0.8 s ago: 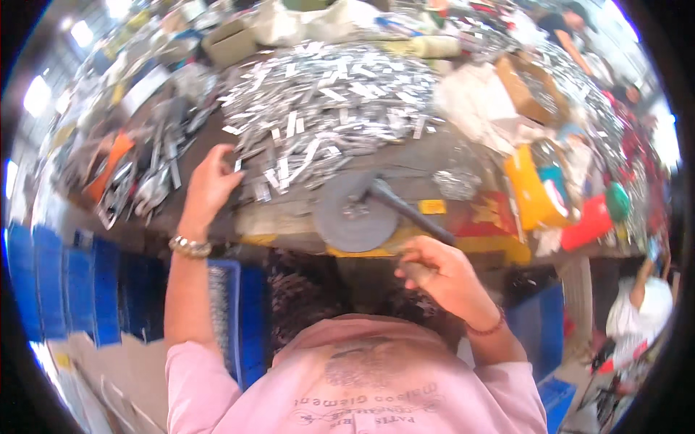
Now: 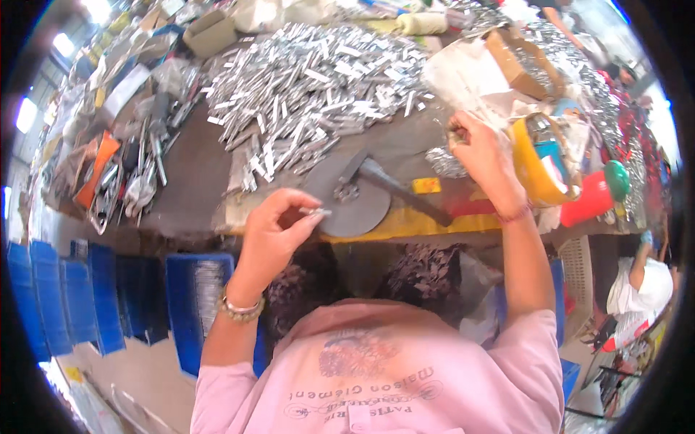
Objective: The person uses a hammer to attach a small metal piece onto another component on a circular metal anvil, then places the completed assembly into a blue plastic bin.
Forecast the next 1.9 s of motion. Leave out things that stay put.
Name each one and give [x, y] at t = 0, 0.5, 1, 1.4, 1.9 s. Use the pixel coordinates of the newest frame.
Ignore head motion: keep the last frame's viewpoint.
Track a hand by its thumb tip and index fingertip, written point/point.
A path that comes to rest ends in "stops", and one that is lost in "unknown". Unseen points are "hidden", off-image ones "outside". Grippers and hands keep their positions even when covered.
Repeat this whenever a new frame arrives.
short silver metal tube: [315, 212] [328, 213] [333, 213] [330, 217] [325, 218]
left hand: [312, 217]/[311, 205] [317, 222]/[317, 209] [323, 221]/[326, 208] [318, 225]/[320, 213] [317, 222]/[315, 214]
right hand: [456, 141]/[455, 131] [374, 220]/[373, 219] [366, 220]/[364, 221] [436, 165]/[432, 160] [427, 162]/[429, 158]

